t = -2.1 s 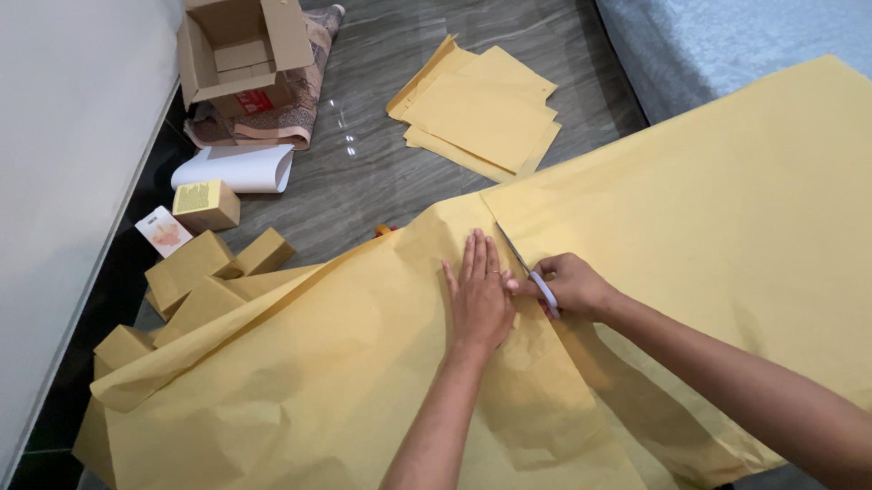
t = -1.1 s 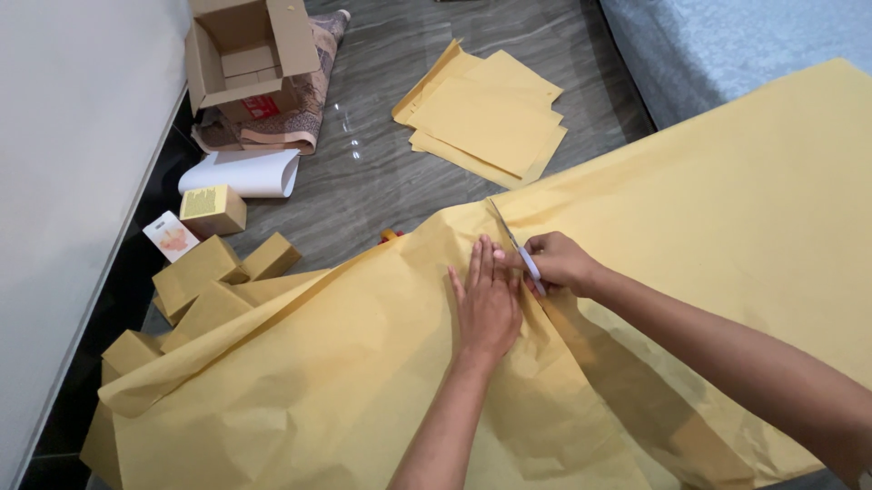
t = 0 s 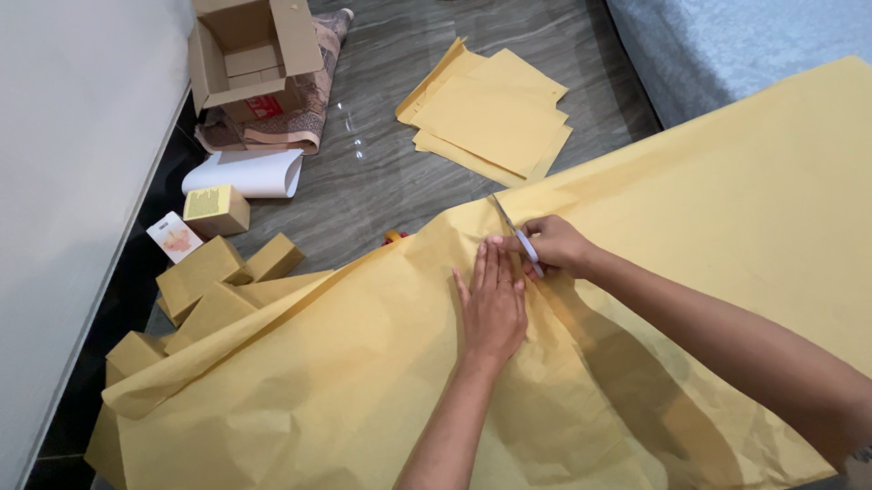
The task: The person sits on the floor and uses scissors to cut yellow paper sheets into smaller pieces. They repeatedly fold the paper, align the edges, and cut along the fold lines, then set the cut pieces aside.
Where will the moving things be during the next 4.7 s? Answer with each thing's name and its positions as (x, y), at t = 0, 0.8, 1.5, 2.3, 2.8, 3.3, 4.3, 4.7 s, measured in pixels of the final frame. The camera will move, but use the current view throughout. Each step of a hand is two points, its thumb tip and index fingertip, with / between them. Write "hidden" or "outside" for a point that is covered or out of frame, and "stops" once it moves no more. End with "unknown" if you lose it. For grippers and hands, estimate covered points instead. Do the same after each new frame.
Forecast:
scissors with lilac handles: (518, 234) (542, 275) (474, 341) (506, 332) (521, 327) (527, 316) (607, 299) (726, 264)
yellow paper sheet with curled edge: (357, 384) (358, 397) (424, 415) stops
flat yellow paper sheet: (719, 248) (719, 248) (719, 248) hidden hidden hidden (871, 89) (871, 89)
left hand: (519, 282)/(498, 244) (514, 295)/(505, 267) (470, 313)/(489, 326) (498, 304)/(522, 318) (512, 295)/(537, 311) (522, 287)/(544, 302) (593, 272)/(611, 268) (503, 302)/(488, 279)
right hand: (497, 239)/(520, 253) (522, 298)/(547, 271) (747, 196)/(789, 148) unknown

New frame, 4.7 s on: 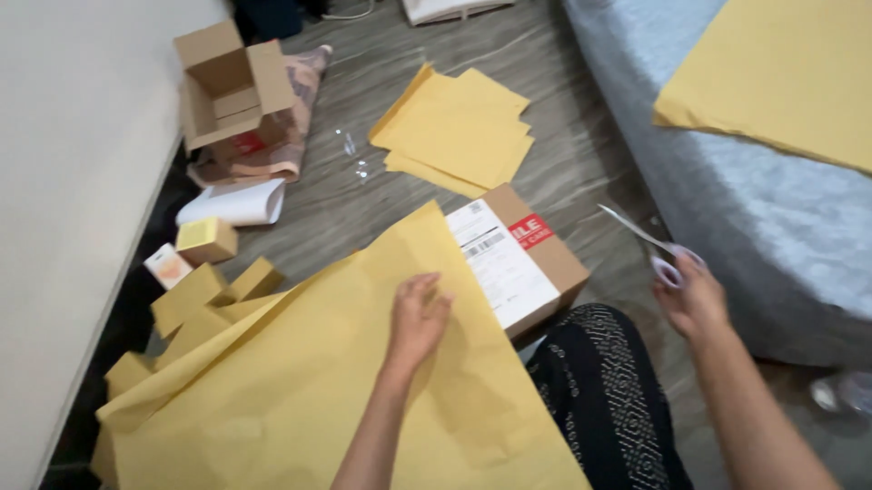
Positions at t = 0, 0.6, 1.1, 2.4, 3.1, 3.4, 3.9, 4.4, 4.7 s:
scissors with lilac handles: (657, 248) (633, 331) stops
yellow paper sheet with curled edge: (341, 388) (340, 398) (389, 365) (460, 325) (453, 338) (485, 318) (495, 268) (429, 270) (435, 318)
left hand: (448, 297)/(436, 277) (290, 372)/(280, 360) (246, 364)/(187, 340) (275, 439)/(257, 380) (347, 327)/(340, 311) (435, 252)/(428, 228) (351, 207)/(360, 194) (300, 208)/(310, 199) (281, 322)/(302, 315)
right hand: (677, 255)/(670, 251) (590, 301)/(600, 305) (581, 303)/(579, 305) (641, 290)/(628, 291) (674, 266)/(664, 263) (696, 239)/(673, 238) (724, 319)/(668, 314) (639, 248)/(646, 237) (616, 251)/(623, 215)

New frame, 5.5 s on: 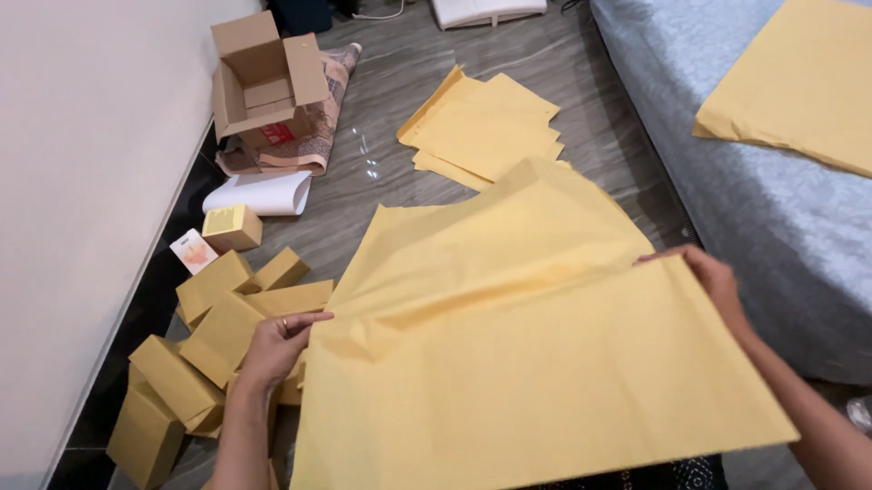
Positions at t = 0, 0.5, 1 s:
yellow paper sheet with curled edge: (504, 333) (504, 302) (502, 318)
left hand: (320, 328)/(329, 318) (322, 297)/(331, 302) (339, 352)/(358, 351)
right hand: (656, 277)/(652, 264) (656, 266)/(646, 258) (666, 291)/(656, 288)

